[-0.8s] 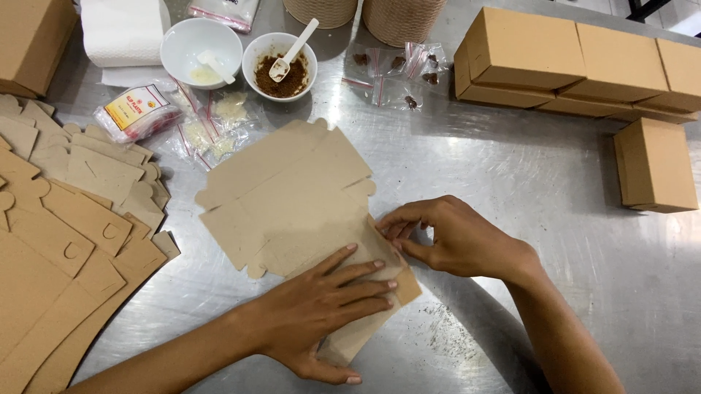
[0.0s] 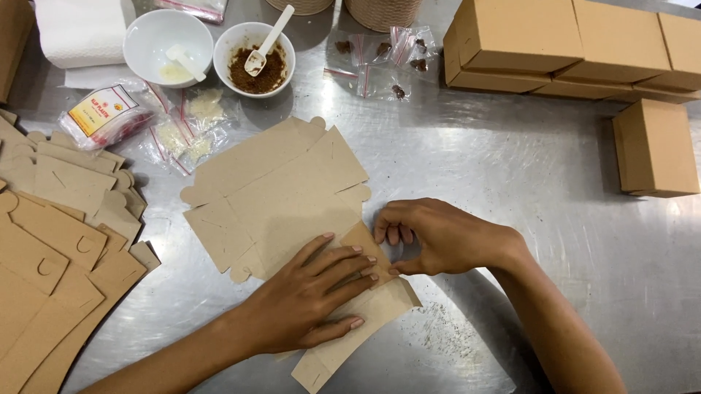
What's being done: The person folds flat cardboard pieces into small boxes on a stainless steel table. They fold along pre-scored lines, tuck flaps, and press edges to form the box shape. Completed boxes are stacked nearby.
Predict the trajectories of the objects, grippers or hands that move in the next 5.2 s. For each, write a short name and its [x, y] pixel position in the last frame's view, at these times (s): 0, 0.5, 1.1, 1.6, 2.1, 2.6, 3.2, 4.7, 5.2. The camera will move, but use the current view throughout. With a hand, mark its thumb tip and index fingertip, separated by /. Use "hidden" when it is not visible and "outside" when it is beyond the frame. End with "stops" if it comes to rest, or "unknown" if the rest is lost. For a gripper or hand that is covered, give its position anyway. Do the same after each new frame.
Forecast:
right hand: [397, 270]/[384, 247] [368, 243]/[379, 232] [377, 251]/[380, 234] [396, 274]/[370, 227] [379, 259]/[369, 223] [367, 227]/[371, 213] [372, 248]/[370, 215] [367, 238]/[375, 213] [369, 240]/[386, 216]

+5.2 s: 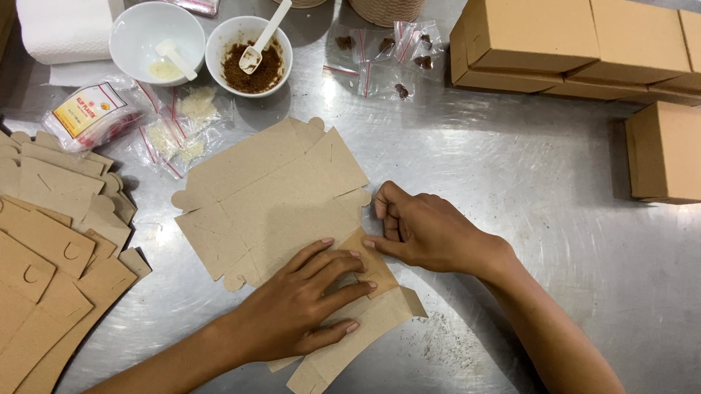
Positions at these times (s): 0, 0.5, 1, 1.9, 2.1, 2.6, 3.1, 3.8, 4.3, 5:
flat die-cut cardboard box blank: [297, 241] [297, 240] [298, 240] [297, 241] [297, 241] [298, 243] [296, 258] [307, 248] [275, 263] [286, 248]
left hand: [358, 325]/[372, 289] [358, 325]/[372, 288] [358, 326]/[372, 288] [358, 325]/[372, 289] [358, 325]/[372, 289] [360, 324]/[370, 290] [275, 333]/[269, 289] [263, 390]/[220, 324] [287, 378]/[242, 291] [269, 299]/[258, 274]
right hand: [369, 247]/[386, 222] [392, 284]/[379, 234] [391, 281]/[378, 236] [359, 235]/[380, 214] [368, 252]/[378, 222] [388, 278]/[373, 235] [388, 284]/[370, 240] [356, 251]/[359, 239] [332, 259]/[329, 268] [288, 305]/[296, 283]

